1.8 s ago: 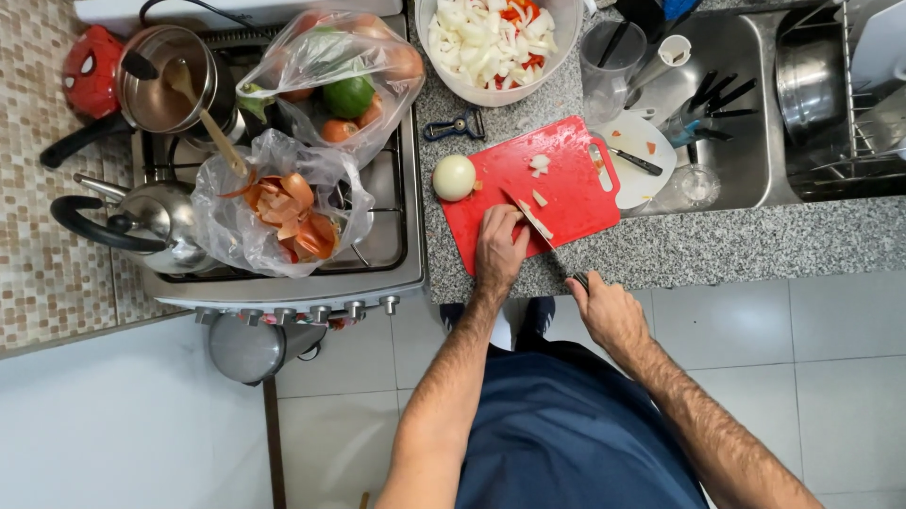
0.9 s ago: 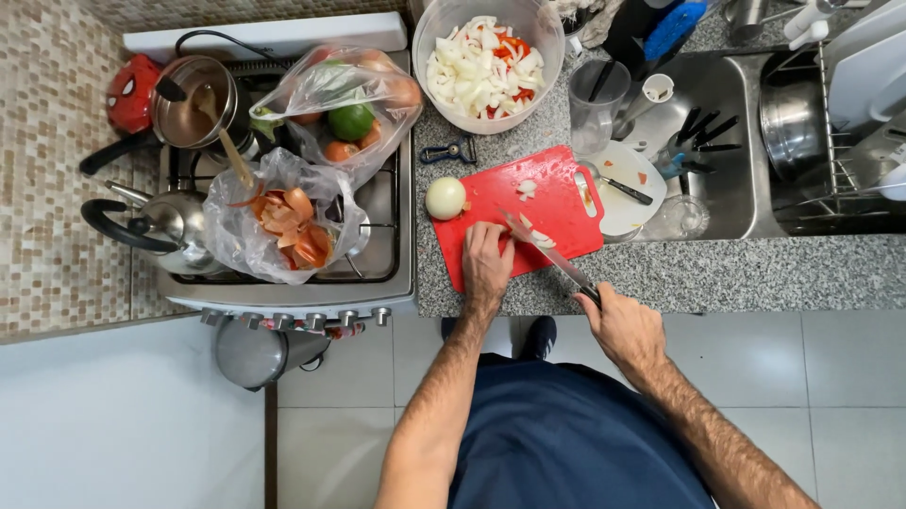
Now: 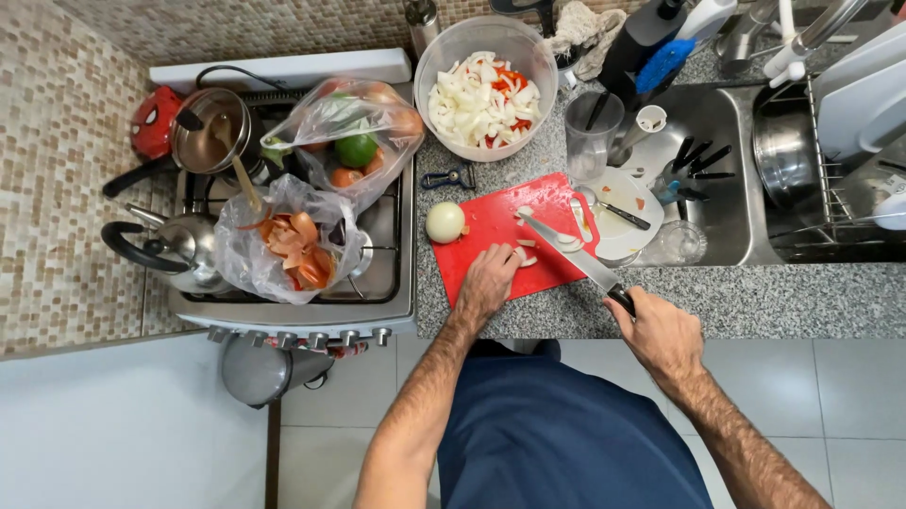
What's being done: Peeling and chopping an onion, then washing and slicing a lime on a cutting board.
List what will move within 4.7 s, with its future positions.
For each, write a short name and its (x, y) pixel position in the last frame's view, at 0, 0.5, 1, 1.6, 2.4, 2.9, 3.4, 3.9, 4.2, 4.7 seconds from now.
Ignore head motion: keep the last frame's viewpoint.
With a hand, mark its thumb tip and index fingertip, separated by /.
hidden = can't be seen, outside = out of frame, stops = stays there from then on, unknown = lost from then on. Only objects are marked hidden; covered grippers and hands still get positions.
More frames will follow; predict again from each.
large kitchen knife with black handle: (583, 263) (576, 254) (565, 175) (606, 240) (532, 272) (530, 278) (530, 121) (536, 120) (562, 154) (572, 157)
bunch of cut onion pieces: (520, 256) (497, 254) (474, 55) hidden hidden hidden hidden hidden hidden hidden
small bunch of onion slivers: hidden (511, 248) (511, 248) (511, 248) (511, 246) (514, 249) (470, 76) hidden hidden hidden
left hand: (515, 267)/(516, 265) (495, 260)/(498, 260) (471, 69)/(486, 49) (504, 164)/(513, 147) (507, 259)/(498, 244) (510, 256)/(501, 251) (467, 88)/(469, 90) (467, 114)/(473, 113) (510, 201)/(508, 194) (497, 157)/(497, 158)
right hand: (611, 302)/(632, 306) (597, 297)/(619, 303) (583, 216)/(616, 228) (616, 271)/(632, 286) (559, 298)/(555, 330) (559, 298)/(558, 331) (543, 146)/(556, 179) (559, 151)/(556, 184) (587, 197)/(571, 223) (597, 199)/(574, 224)

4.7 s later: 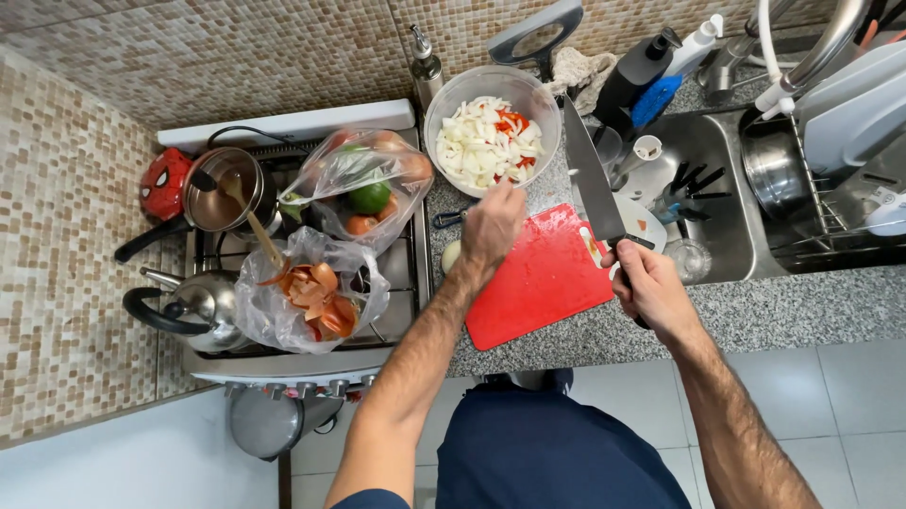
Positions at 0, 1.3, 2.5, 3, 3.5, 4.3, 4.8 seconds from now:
large kitchen knife with black handle: (600, 202) (613, 321) (576, 332) (566, 324) (563, 318) (575, 334) (609, 362)
peeled onion half: (453, 256) (512, 293) (519, 294) (518, 294) (519, 294) (517, 295) (525, 296)
left hand: (518, 200)/(518, 201) (522, 310)/(508, 273) (514, 310)/(520, 276) (514, 310)/(522, 274) (518, 310)/(524, 274) (518, 310)/(528, 284) (524, 303)/(536, 278)
right hand: (630, 242)/(607, 266) (645, 358)/(648, 386) (610, 365)/(632, 378) (594, 349)/(629, 364) (584, 340)/(622, 358) (590, 352)/(622, 365) (640, 395)/(670, 401)

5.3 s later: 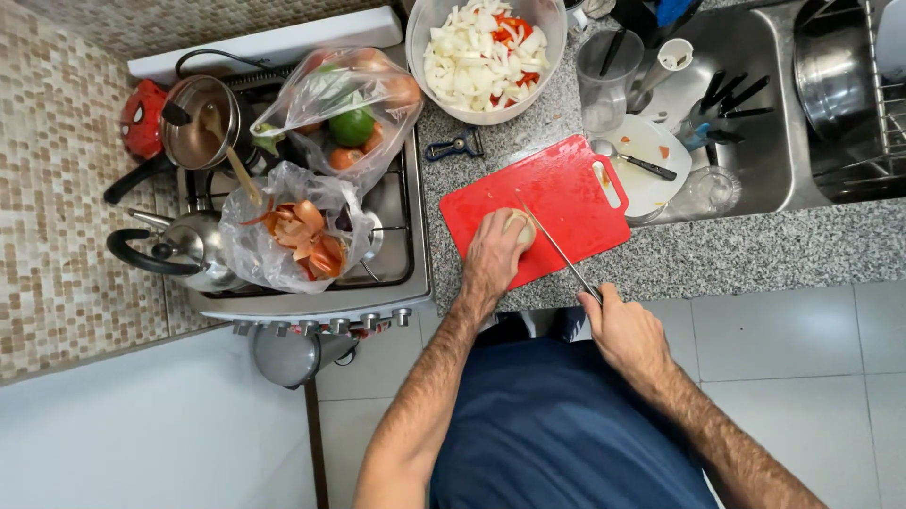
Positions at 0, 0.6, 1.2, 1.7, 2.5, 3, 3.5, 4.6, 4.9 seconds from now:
large kitchen knife with black handle: (571, 266) (562, 259) (559, 256) (541, 238) (539, 242) (547, 242) (546, 254) (573, 206) (530, 136)
bunch of onion slices: hidden hidden hidden hidden hidden hidden (532, 236) (552, 189) (522, 120)
left hand: (528, 244)/(525, 221) (530, 244)/(528, 225) (525, 244)/(524, 225) (530, 243)/(523, 222) (531, 242)/(522, 223) (524, 243)/(519, 224) (523, 244)/(519, 226) (526, 223)/(521, 206) (551, 182)/(585, 123)
right hand: (584, 297)/(599, 304) (572, 281)/(590, 290) (569, 281)/(586, 288) (556, 264)/(575, 274) (551, 270)/(570, 277) (562, 280)/(581, 287) (555, 283)/(577, 290) (595, 244)/(629, 249) (568, 174)/(598, 164)

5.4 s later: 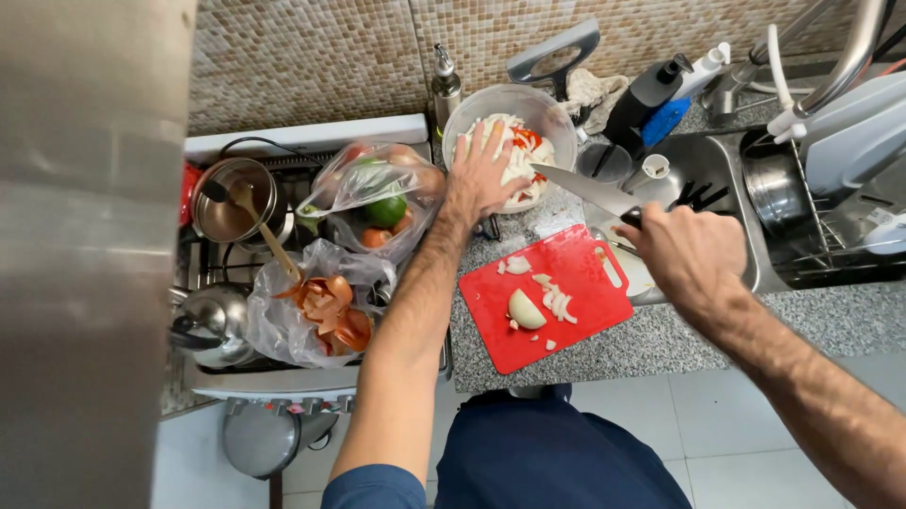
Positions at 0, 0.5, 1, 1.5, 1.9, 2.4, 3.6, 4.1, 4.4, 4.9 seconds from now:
large kitchen knife with black handle: (600, 195) (567, 329) (569, 338) (547, 320) (562, 333) (594, 291) (573, 348) (566, 340) (549, 325) (561, 331)
onion slice: hidden hidden hidden hidden (538, 303) (556, 260) hidden hidden hidden hidden
left hand: (530, 180)/(508, 140) (525, 317)/(522, 303) (530, 314)/(526, 301) (535, 313)/(530, 302) (536, 315)/(531, 303) (524, 293)/(524, 278) (529, 324)/(525, 312) (532, 320)/(529, 311) (537, 317)/(532, 309) (541, 322)/(539, 313)
right hand: (618, 231)/(668, 240) (591, 365)/(606, 384) (587, 368)/(608, 384) (570, 352)/(593, 363) (589, 372)/(612, 380) (622, 333)/(653, 336) (597, 386)/(622, 397) (590, 372)/(612, 390) (576, 358)/(595, 367) (585, 368)/(602, 373)

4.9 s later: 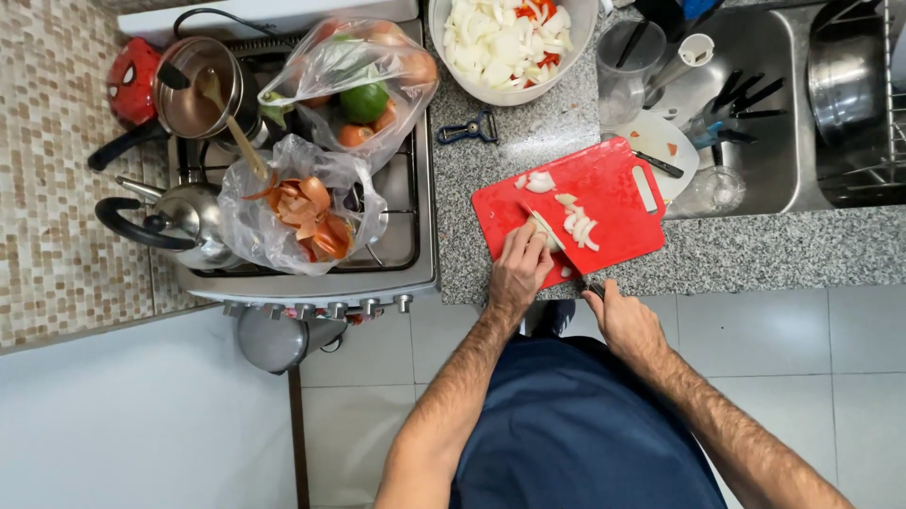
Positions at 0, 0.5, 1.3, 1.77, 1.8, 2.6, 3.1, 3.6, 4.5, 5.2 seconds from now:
large kitchen knife with black handle: (566, 256) (603, 217) (635, 148) (584, 274) (584, 276) (582, 277) (565, 261) (596, 286) (637, 115) (588, 281)
onion slice: (548, 229) (572, 185) hidden hidden hidden hidden hidden hidden hidden hidden
left hand: (545, 246)/(543, 236) (529, 234)/(535, 222) (509, 97)/(510, 46) (542, 254)/(538, 237) (543, 255)/(538, 238) (546, 255)/(540, 237) (552, 249)/(543, 240) (551, 249)/(543, 238) (516, 86)/(532, 37) (547, 257)/(540, 239)
right hand: (588, 295)/(605, 301) (624, 260)/(655, 264) (661, 195)/(704, 210) (605, 309)/(625, 323) (604, 312)/(624, 325) (603, 311)/(631, 322) (586, 294)/(604, 304) (623, 326)/(640, 335) (645, 149)/(699, 172) (609, 317)/(632, 326)

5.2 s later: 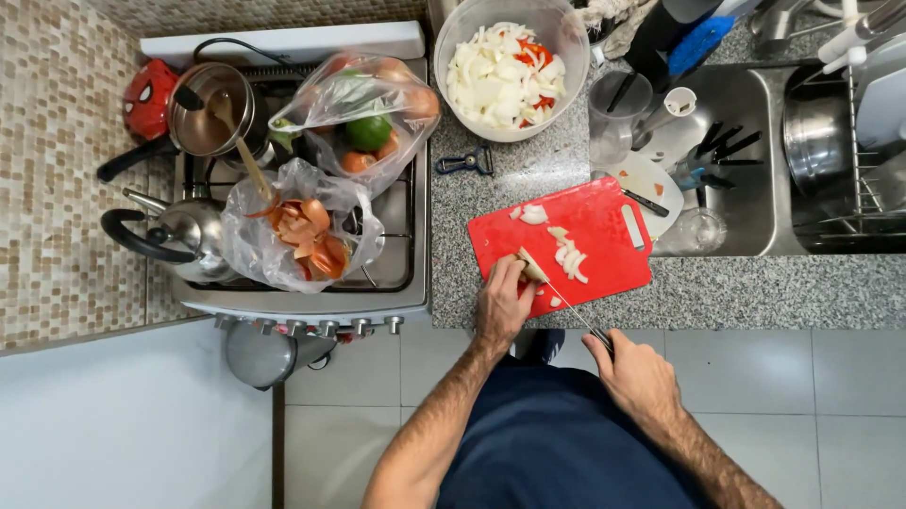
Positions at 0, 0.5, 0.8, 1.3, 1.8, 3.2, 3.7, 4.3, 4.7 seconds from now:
large kitchen knife with black handle: (571, 307) (568, 302) (550, 284) (581, 310) (599, 230) (577, 318) (581, 318) (571, 312) (560, 300)
onion slice: hidden hidden (534, 261) (555, 282) (559, 196) hidden hidden hidden hidden
left hand: (532, 282)/(525, 264) (537, 279)/(528, 265) (536, 277)/(529, 262) (539, 272)/(528, 261) (534, 243)/(558, 214) (522, 274)/(530, 261) stops
right hand: (590, 343)/(612, 353) (583, 331)/(604, 347) (571, 317)/(592, 332) (600, 343)/(616, 348) (616, 266)/(650, 267) (593, 345)/(610, 356) (599, 345)/(621, 356) (587, 335)/(610, 346) (577, 326)/(597, 335)

